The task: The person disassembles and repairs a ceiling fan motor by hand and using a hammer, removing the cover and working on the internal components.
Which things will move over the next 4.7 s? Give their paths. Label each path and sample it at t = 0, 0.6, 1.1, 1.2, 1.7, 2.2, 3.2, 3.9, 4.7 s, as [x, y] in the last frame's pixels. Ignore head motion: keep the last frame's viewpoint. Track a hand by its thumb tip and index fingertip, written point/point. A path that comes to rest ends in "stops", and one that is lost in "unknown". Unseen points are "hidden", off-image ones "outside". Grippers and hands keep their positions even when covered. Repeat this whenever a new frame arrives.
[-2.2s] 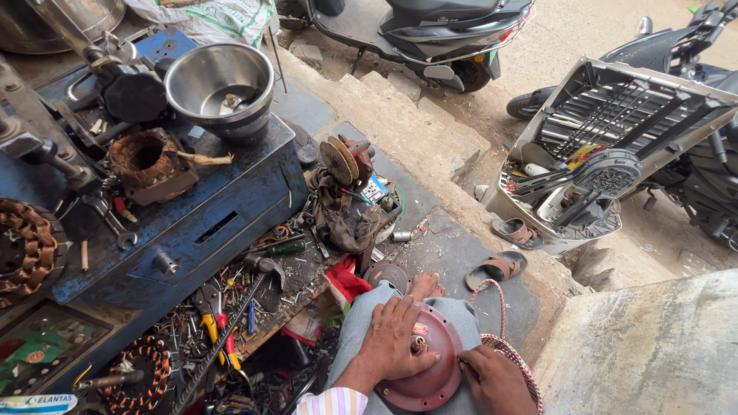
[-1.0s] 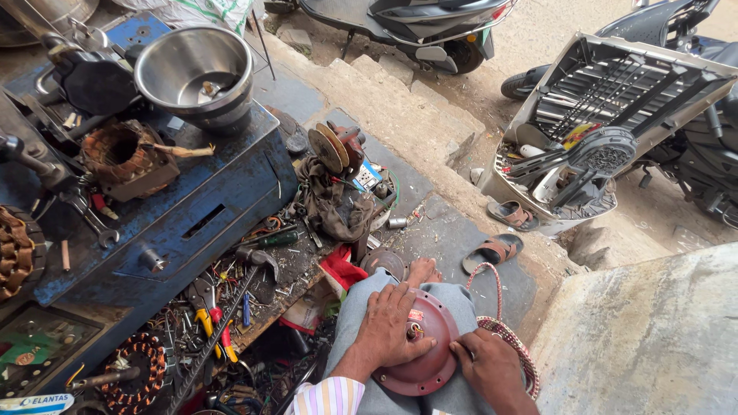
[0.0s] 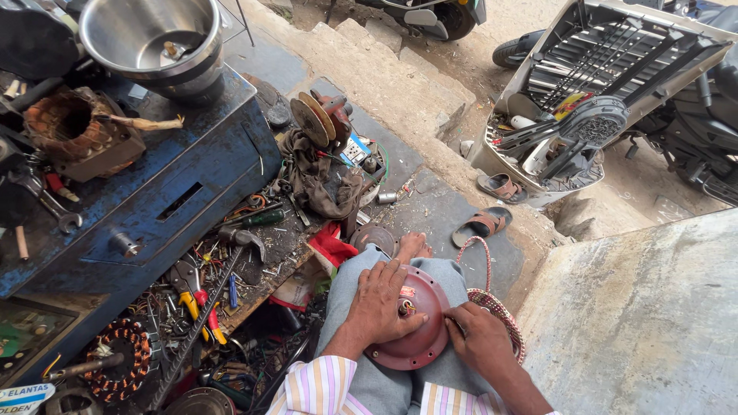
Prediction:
maroon ceiling fan motor: [407, 319] [404, 319] [404, 319] [402, 320] [402, 318] [402, 318] [409, 304] stops
right hand: [447, 322]/[447, 315] [446, 320]/[446, 315] [443, 321]/[445, 317] [443, 321]/[445, 318] [440, 321]/[446, 322] [443, 320]/[444, 315] [447, 308]/[451, 309] [449, 307]/[448, 300] [445, 323]/[455, 286]

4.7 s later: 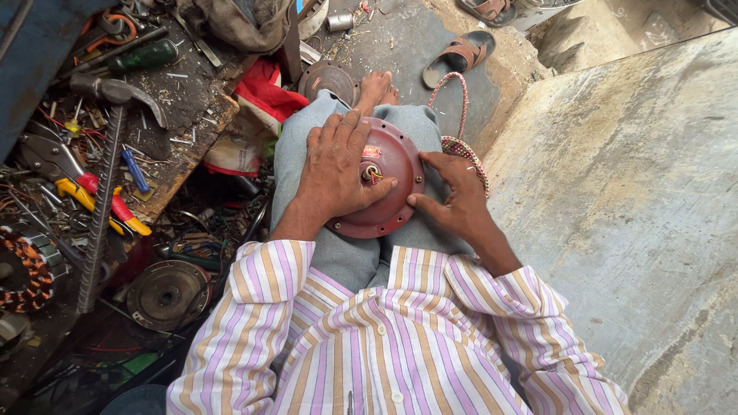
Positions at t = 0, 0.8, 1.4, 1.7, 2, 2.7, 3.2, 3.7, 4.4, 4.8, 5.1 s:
maroon ceiling fan motor: [370, 178] [363, 176] [365, 177] [364, 178] [363, 179] [359, 181] [359, 179] [349, 174] stops
blue-handled screwdriver: [134, 169] [134, 169] [134, 169] hidden hidden hidden [133, 196] [411, 179] [423, 179] stops
left hand: [391, 186]/[365, 123] [336, 128]/[336, 119] [180, 73]/[183, 55] [150, 63]/[155, 58] [170, 54]/[172, 46] [150, 177]/[125, 163] [147, 225]/[131, 199] [383, 198]/[393, 176] [377, 203]/[393, 182] stops
right hand: [412, 199]/[426, 156] [409, 201]/[419, 156] [409, 203]/[418, 160] [406, 205]/[413, 161] [403, 206]/[411, 162] [400, 207]/[407, 163] [400, 200]/[411, 160] [394, 201]/[411, 157] [398, 189]/[405, 172] [401, 192]/[408, 167] [401, 193]/[402, 165]

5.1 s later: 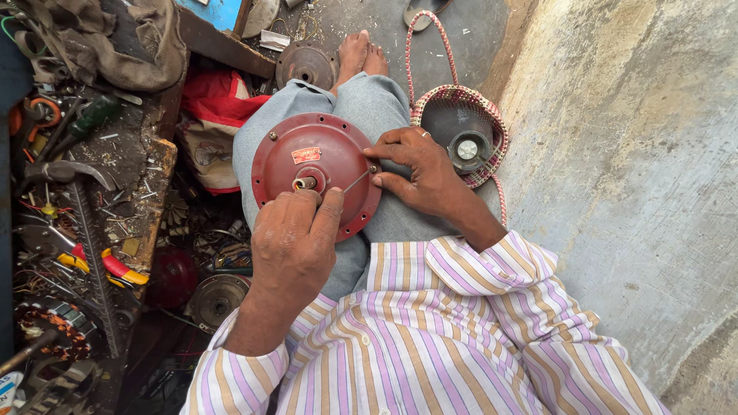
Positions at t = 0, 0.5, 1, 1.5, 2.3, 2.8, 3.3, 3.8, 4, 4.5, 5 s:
maroon ceiling fan motor: [316, 176] [317, 174] [320, 174] [318, 169] [323, 174] [326, 169] [331, 166] [330, 165] [333, 168] [327, 167] [328, 163]
blue-handled screwdriver: [346, 189] [361, 183] [357, 174] [325, 153] [287, 128] [261, 117] [320, 223] [305, 228] [188, 180] [124, 131] [173, 160]
small metal bolt: [374, 169] [374, 169] [374, 169] [376, 167] [379, 164] [422, 150] hidden hidden hidden hidden hidden
left hand: [325, 215]/[336, 188] [355, 217]/[356, 190] [346, 201]/[358, 180] [358, 195]/[366, 175] [280, 130]/[284, 117] [263, 121]/[257, 113] [315, 227]/[304, 218] [294, 219]/[285, 220] [188, 176]/[178, 182] [120, 145]/[83, 132] [142, 174]/[130, 162]
right hand: [376, 183]/[367, 153] [377, 182]/[369, 151] [378, 185]/[372, 153] [381, 180]/[376, 161] [377, 173]/[381, 161] [433, 145]/[426, 138] [412, 156]/[410, 146] [399, 158]/[395, 132] stops

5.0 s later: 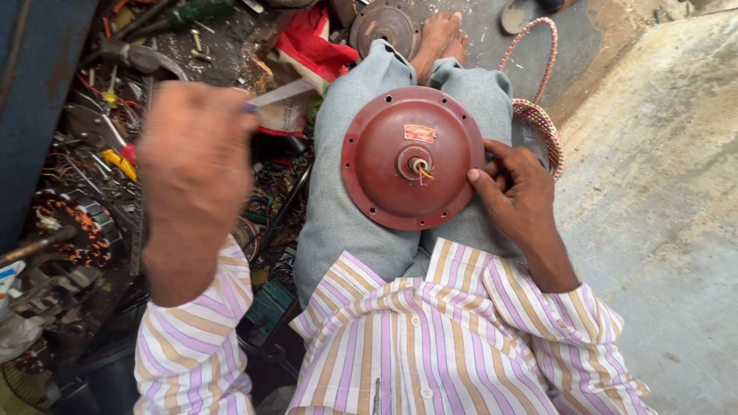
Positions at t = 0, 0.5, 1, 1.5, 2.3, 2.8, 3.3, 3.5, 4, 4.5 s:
left hand: [235, 113]/[229, 97] [349, 113]/[341, 111] [385, 106]/[380, 96] [386, 102]/[382, 97] [371, 113]/[364, 111] [381, 97]/[382, 89] [388, 112]/[386, 105] [387, 112]/[384, 107] [389, 113]/[385, 108] [394, 132]/[388, 123]
right hand: [475, 175]/[486, 142] [472, 175]/[481, 143] [473, 173]/[481, 141] [473, 174]/[482, 143] [473, 175]/[482, 145] [474, 173]/[482, 144] [504, 173]/[508, 140] [505, 171]/[508, 150] [410, 99]/[420, 72] [406, 124]/[413, 97]

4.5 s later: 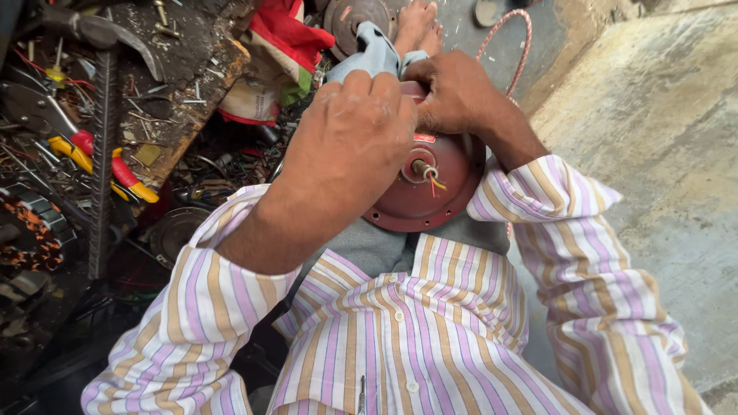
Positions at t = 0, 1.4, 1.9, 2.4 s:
left hand: [396, 127]/[389, 117] [311, 77]/[301, 46] unknown
right hand: [402, 115]/[409, 87] [399, 132]/[419, 93] [402, 136]/[429, 102] [403, 136]/[431, 109]

